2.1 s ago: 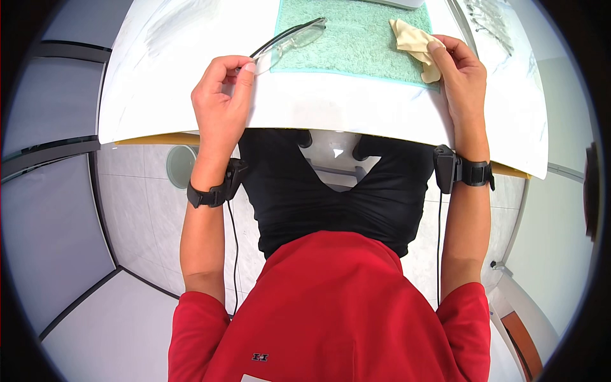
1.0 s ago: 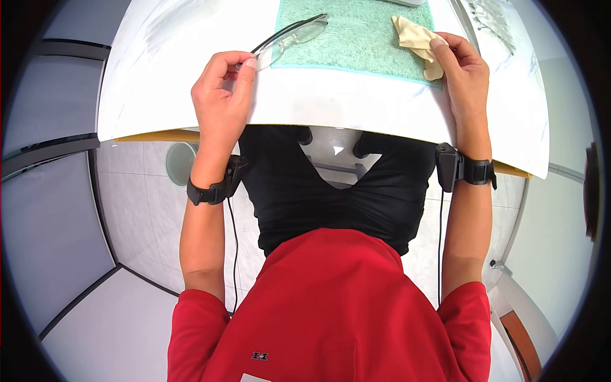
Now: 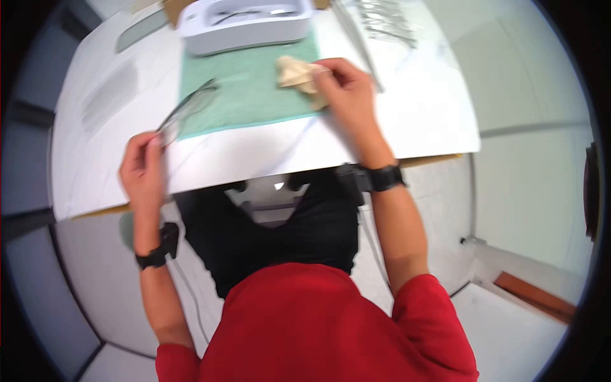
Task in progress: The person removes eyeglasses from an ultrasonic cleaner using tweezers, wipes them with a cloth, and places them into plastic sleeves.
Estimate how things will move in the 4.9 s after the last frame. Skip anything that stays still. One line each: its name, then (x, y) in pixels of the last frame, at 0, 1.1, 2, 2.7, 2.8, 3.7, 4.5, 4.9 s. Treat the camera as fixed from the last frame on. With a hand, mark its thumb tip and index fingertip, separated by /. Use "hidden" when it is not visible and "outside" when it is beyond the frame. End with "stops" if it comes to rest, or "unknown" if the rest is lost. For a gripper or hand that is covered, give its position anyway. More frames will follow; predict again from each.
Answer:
black-framed eyeglasses: (187, 106) (198, 107) (226, 89) (218, 110) (222, 115) (204, 46) (214, 47) (216, 47)
beige cleaning cloth: (300, 77) (309, 74) (226, 97) (276, 77) (271, 79) stops
clear plastic sleeve: hidden hidden hidden hidden hidden (100, 104) (115, 94) (116, 95)
left hand: (155, 140)/(156, 136) (165, 135)/(171, 130) (191, 141)/(204, 136) (189, 155)/(192, 154) (190, 156)/(193, 155) (106, 120)/(101, 112) (126, 98)/(120, 91) (114, 94)/(114, 92)
right hand: (314, 71)/(311, 68) (321, 72)/(318, 68) (245, 134)/(239, 121) (298, 87)/(293, 53) (281, 97)/(273, 60) (247, 53)/(247, 46) (255, 56)/(256, 50) (256, 55)/(257, 51)

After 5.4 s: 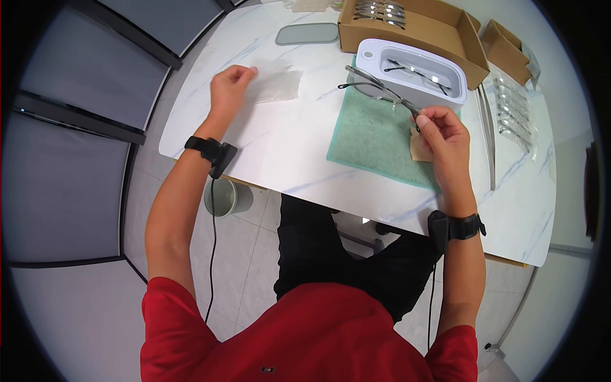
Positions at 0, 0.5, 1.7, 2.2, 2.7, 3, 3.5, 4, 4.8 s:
black-framed eyeglasses: (388, 94) (393, 91) (390, 166) (383, 180) (368, 192) (367, 191) (346, 167) (353, 163) (366, 160)
clear plastic sleeve: (264, 78) (293, 150) (301, 151) (306, 143) (304, 148) (306, 150) (319, 158) (353, 171) (375, 171)
left hand: (256, 75)/(253, 80) (314, 165)/(318, 157) (333, 172)/(325, 171) (330, 171)/(324, 172) (327, 172)/(323, 172) (328, 175)/(323, 175) (345, 186)/(339, 185) (367, 207)/(364, 202) (372, 197)/(371, 198)
right hand: (417, 120)/(419, 115) (422, 121)/(423, 115) (414, 194)/(420, 187) (403, 214)/(411, 212) (387, 225)/(395, 223) (384, 226)/(392, 224) (370, 206)/(375, 195) (378, 190)/(387, 182) (403, 198)/(415, 196)

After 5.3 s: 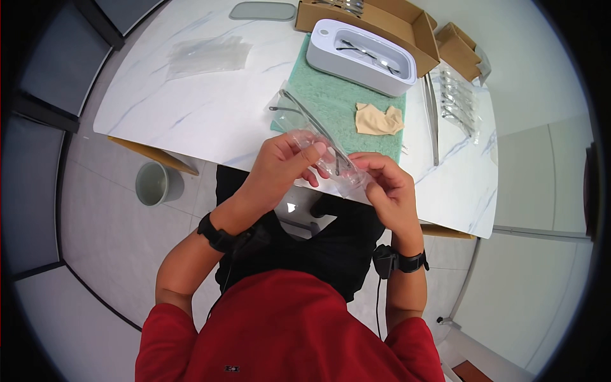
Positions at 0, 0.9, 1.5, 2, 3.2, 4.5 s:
black-framed eyeglasses: (314, 131) (412, 134) (459, 134) (458, 132) (462, 139) (462, 139)
clear plastic sleeve: (319, 139) (415, 140) (460, 137) (459, 135) (464, 142) (464, 142)
left hand: (318, 148)/(326, 148) (376, 175)/(383, 165) (239, 218)/(239, 215) (224, 253)/(219, 250) (221, 257)/(224, 256) (229, 267)/(229, 266)
right hand: (366, 183)/(357, 164) (441, 167)/(445, 153) (477, 154)/(477, 147) (477, 150)/(474, 140) (338, 229)/(336, 225) (342, 219)/(339, 216)

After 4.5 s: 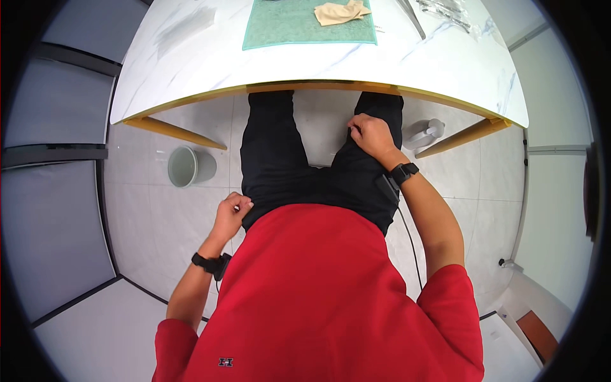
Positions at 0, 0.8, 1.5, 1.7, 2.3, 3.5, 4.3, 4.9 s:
left hand: (249, 205)/(249, 204) (246, 207)/(245, 197) (196, 174)/(230, 179) (248, 207)/(245, 199) (252, 200)/(247, 200) (244, 195)/(238, 194) (244, 191)/(242, 190) (248, 197)/(245, 197)
right hand: (355, 128)/(352, 127) (351, 129)/(349, 127) (341, 130)/(338, 126) (347, 131)/(343, 127) (342, 130)/(340, 127) (336, 123)/(334, 120) (336, 121)/(333, 118) (341, 120)/(339, 119)

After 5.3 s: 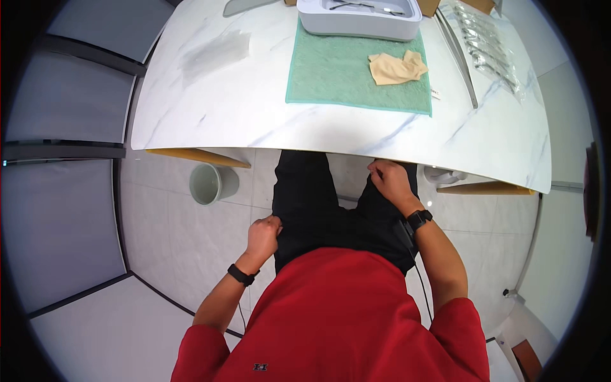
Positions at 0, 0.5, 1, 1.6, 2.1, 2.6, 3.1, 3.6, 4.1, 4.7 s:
left hand: (278, 227)/(276, 228) (277, 243)/(278, 239) (278, 244)/(277, 243) (283, 240)/(283, 242) (260, 232)/(265, 232) (292, 180)/(280, 182) (277, 153)/(278, 141) (279, 159)/(280, 148) (277, 155)/(277, 144) (280, 145)/(279, 136)
right hand: (375, 171)/(373, 169) (382, 167)/(388, 150) (389, 165)/(398, 160) (387, 159)/(403, 152) (391, 158)/(411, 151) (394, 160)/(407, 152) (400, 168)/(411, 159) (406, 156)/(414, 150) (449, 214)/(447, 206) (407, 73)/(390, 48)

